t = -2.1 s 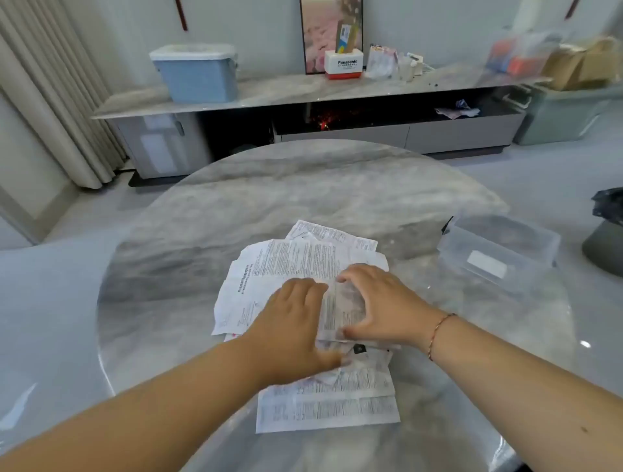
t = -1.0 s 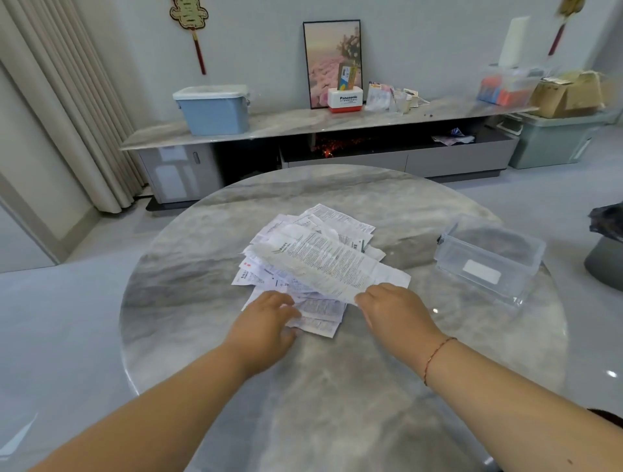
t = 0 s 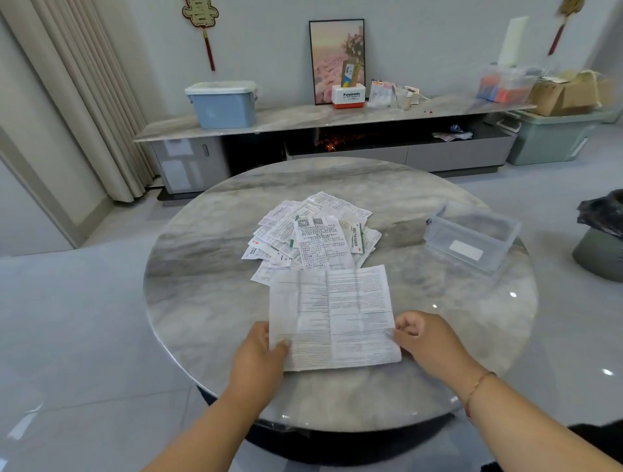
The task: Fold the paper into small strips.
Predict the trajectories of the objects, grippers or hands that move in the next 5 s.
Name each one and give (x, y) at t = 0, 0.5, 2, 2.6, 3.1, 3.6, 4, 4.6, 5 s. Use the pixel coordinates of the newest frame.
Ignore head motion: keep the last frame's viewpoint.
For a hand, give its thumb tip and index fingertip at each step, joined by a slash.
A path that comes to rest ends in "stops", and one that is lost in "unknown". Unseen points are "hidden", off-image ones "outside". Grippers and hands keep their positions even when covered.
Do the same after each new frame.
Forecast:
large printed leaflet: (333, 318) (330, 332) (338, 346) (347, 347) (344, 351) (337, 347) (334, 334) (362, 332) (367, 317)
left hand: (285, 336)/(280, 324) (327, 386)/(337, 373) (326, 375)/(342, 365) (333, 377)/(331, 358) (325, 368)/(330, 360) (333, 351)/(317, 328) (323, 336)/(311, 319) (349, 297)/(344, 312) (354, 284)/(346, 298)
right hand: (386, 332)/(392, 337) (376, 331)/(390, 314) (372, 385)/(369, 319) (362, 349)/(374, 323) (360, 380)/(349, 351) (345, 344)/(353, 327) (337, 350)/(338, 327) (363, 312)/(367, 321) (380, 303)/(380, 309)

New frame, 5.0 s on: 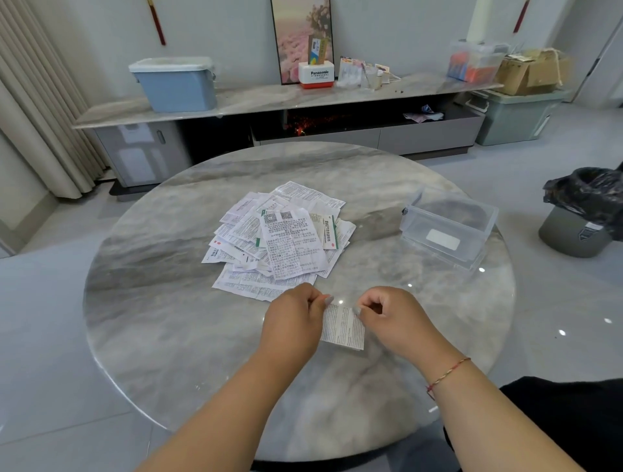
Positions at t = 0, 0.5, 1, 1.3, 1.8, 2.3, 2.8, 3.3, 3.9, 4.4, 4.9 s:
large printed leaflet: (343, 325) (348, 304) (406, 283) stops
leaflet with QR codes: (293, 242) (293, 242) (289, 232) (303, 279) (319, 356) (316, 352) (318, 354) (321, 377) (316, 382) (322, 377) (346, 356)
left hand: (326, 289)/(319, 306) (333, 269)/(327, 286) (297, 261)/(296, 255) (285, 324)/(291, 318) (290, 347)/(286, 324) (301, 391)/(304, 394) (296, 375)/(302, 356) (310, 413)/(310, 420) (307, 397)/(297, 389) (311, 395)/(296, 407) (287, 335)/(283, 349)
right hand: (357, 308)/(356, 316) (368, 295)/(361, 303) (436, 277)/(449, 278) (348, 330)/(342, 285) (339, 352)/(346, 317) (340, 385)/(336, 336) (326, 350)/(332, 325) (327, 405)/(332, 383) (322, 383)/(340, 391) (323, 383)/(332, 371) (355, 352)/(349, 357)

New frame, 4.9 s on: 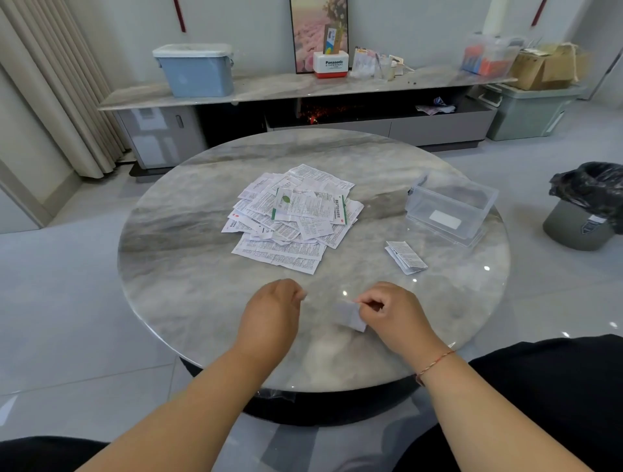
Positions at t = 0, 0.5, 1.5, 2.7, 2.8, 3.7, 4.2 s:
leaflet with QR codes: (350, 314) (337, 301) (406, 263) stops
small white leaflet: (311, 205) (311, 205) (315, 204) (309, 308) (308, 308) (304, 297) (306, 295)
left hand: (300, 288)/(296, 301) (324, 285)/(315, 299) (324, 229)/(322, 225) (298, 316)/(287, 293) (300, 315)/(282, 284) (286, 294)/(286, 289) (288, 304)/(293, 299)
right hand: (359, 307)/(353, 311) (356, 290)/(355, 284) (355, 257)/(355, 249) (327, 324)/(327, 289) (318, 338)/(312, 305) (317, 293)/(314, 291) (300, 300)/(316, 278)

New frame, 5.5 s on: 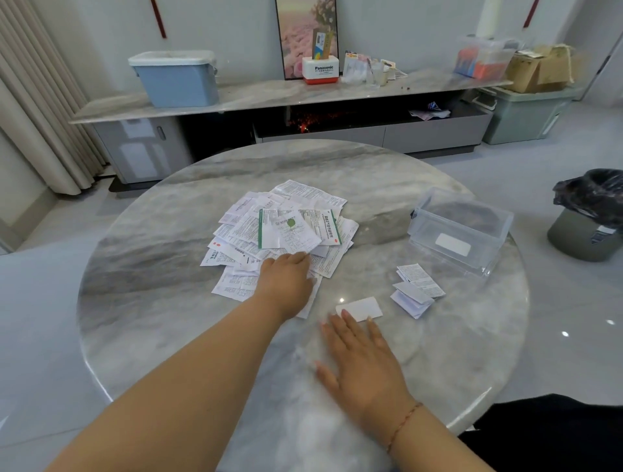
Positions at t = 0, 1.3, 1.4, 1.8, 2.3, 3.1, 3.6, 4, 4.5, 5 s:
small white leaflet: (359, 309) (405, 300) stops
small leaflet with green dot: (296, 234) (304, 368) (308, 364) (307, 359) (307, 358) (390, 323) (408, 309) stops
green-edged leaflet: (317, 227) (317, 227) (317, 227) (317, 227) (317, 227) (317, 227) (295, 225) (297, 222) (297, 333) (305, 398)
left hand: (312, 272)/(309, 251) (296, 375)/(303, 364) (296, 367)/(299, 347) (293, 365)/(292, 350) (286, 365)/(286, 351) (267, 294)/(269, 286) (276, 231)/(250, 231) (266, 245)/(269, 246) (299, 355)/(317, 351) (272, 372)/(250, 342)
right hand: (317, 346)/(329, 343) (314, 393)/(315, 380) (320, 370)/(332, 376) (311, 357)/(329, 348) (324, 357)/(341, 324) (343, 358)/(353, 304) (349, 317)/(364, 295) (349, 315)/(364, 300) (315, 370)/(307, 333) (332, 363)/(337, 358)

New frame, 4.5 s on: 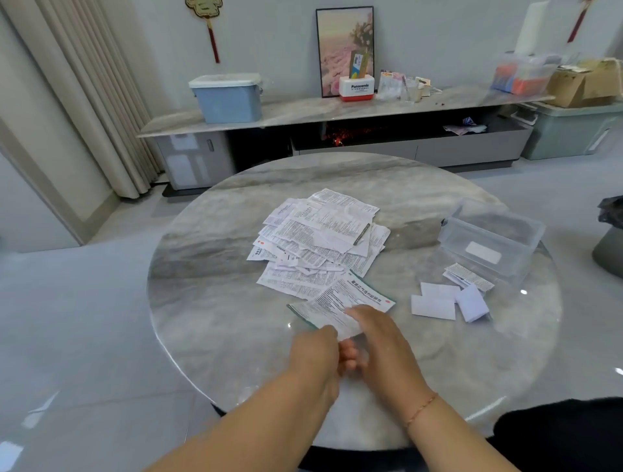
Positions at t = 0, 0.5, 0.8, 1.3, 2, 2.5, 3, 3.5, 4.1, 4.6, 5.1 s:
green-edged leaflet: (341, 304) (343, 349) (355, 344) (349, 353) (352, 354) (341, 357) (341, 359) (324, 362) (405, 294) (406, 290) (408, 301)
white leaflet with black heading: (329, 224) (329, 224) (329, 224) (329, 224) (329, 224) (329, 224) (329, 224) (329, 224) (346, 226) (345, 224) (335, 283)
left hand: (335, 338)/(351, 336) (310, 351)/(291, 325) (321, 376)/(326, 345) (327, 369)/(327, 363) (349, 385)/(343, 375) (331, 364)/(325, 364) (330, 371)/(326, 356) (295, 341)/(311, 337) (345, 252)/(344, 240) (351, 245)/(351, 239) (326, 315)/(336, 309)
right hand: (348, 352)/(342, 319) (363, 349)/(368, 346) (367, 347)/(389, 312) (363, 397)/(355, 352) (359, 350)/(368, 333) (347, 355)/(367, 360) (373, 352)/(370, 330) (324, 377)/(323, 368) (408, 316)/(399, 304) (402, 310)/(391, 301) (383, 334)/(388, 298)

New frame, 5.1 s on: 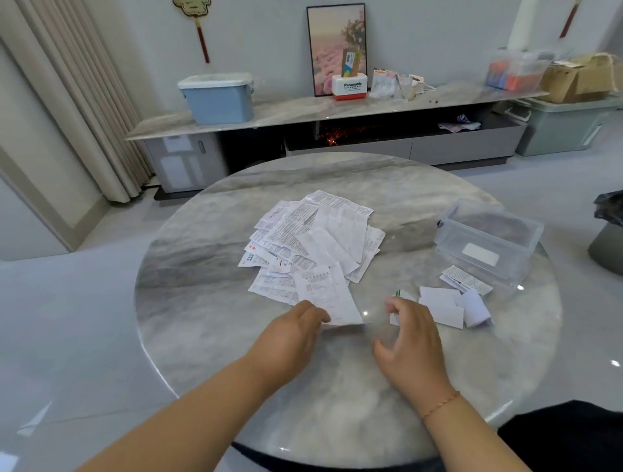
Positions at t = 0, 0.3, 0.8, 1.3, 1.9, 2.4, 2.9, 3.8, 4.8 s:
white leaflet with black heading: (326, 296) (335, 364) (327, 365) (329, 360) (333, 357) (338, 355) (338, 327) (347, 343) (432, 303)
left hand: (319, 325)/(329, 318) (309, 351)/(314, 353) (328, 396)/(323, 366) (310, 357)/(310, 333) (313, 358)/(321, 353) (333, 363)/(322, 323) (338, 335)/(334, 320) (342, 324)/(338, 332) (323, 273)/(326, 265)
right hand: (379, 343)/(383, 306) (351, 375)/(349, 337) (346, 356)/(341, 345) (341, 355)/(365, 367) (337, 356)/(365, 331) (356, 359)/(358, 332) (333, 338)/(349, 302) (363, 323)/(364, 331) (451, 290)/(463, 286)

